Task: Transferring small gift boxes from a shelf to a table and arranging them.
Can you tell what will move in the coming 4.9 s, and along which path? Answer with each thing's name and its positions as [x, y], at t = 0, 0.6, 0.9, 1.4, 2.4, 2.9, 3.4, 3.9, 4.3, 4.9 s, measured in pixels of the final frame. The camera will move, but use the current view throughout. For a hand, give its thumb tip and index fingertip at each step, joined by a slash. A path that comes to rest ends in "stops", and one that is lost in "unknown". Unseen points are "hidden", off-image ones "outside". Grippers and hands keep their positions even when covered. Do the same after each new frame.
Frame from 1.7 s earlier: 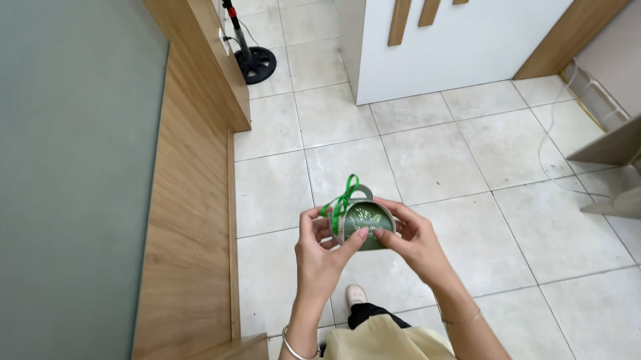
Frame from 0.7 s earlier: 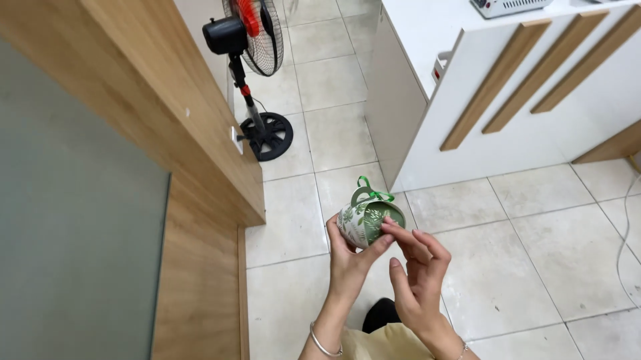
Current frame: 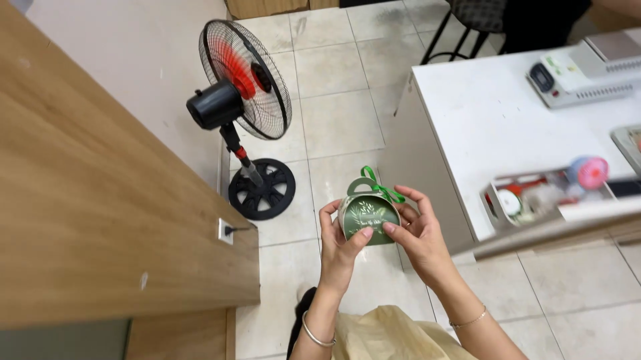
small green and white gift box with ribbon: [369, 216] [331, 61] [354, 24] outside outside outside outside outside outside outside
left hand: [366, 229]/[345, 202] [328, 55]/[324, 53] [352, 19]/[345, 18] outside outside outside outside outside outside outside
right hand: [387, 225]/[397, 188] [339, 68]/[355, 50] [361, 27]/[372, 17] outside outside outside outside outside outside outside

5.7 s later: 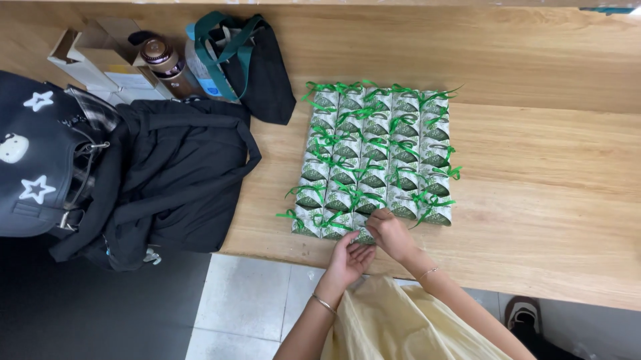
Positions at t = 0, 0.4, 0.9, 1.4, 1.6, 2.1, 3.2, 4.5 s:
left hand: [354, 233]/[361, 243] [358, 242]/[363, 246] [293, 281]/[272, 271] outside outside outside outside unknown
right hand: [368, 230]/[369, 227] [381, 242]/[383, 219] [332, 245]/[322, 228] outside outside outside outside unknown

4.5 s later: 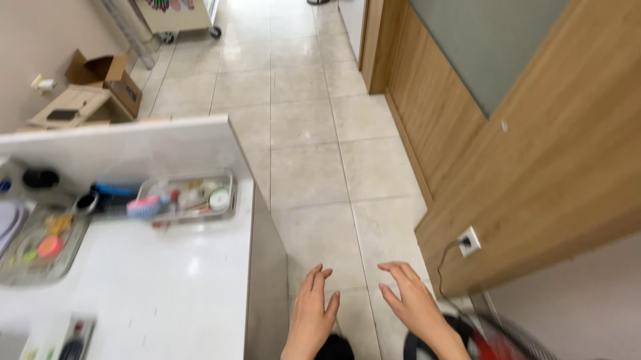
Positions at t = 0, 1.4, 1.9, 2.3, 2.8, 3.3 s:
left hand: [336, 295]/[328, 272] [309, 27]/[305, 23] outside outside outside outside
right hand: [382, 287]/[380, 268] [330, 14]/[330, 11] outside outside outside outside

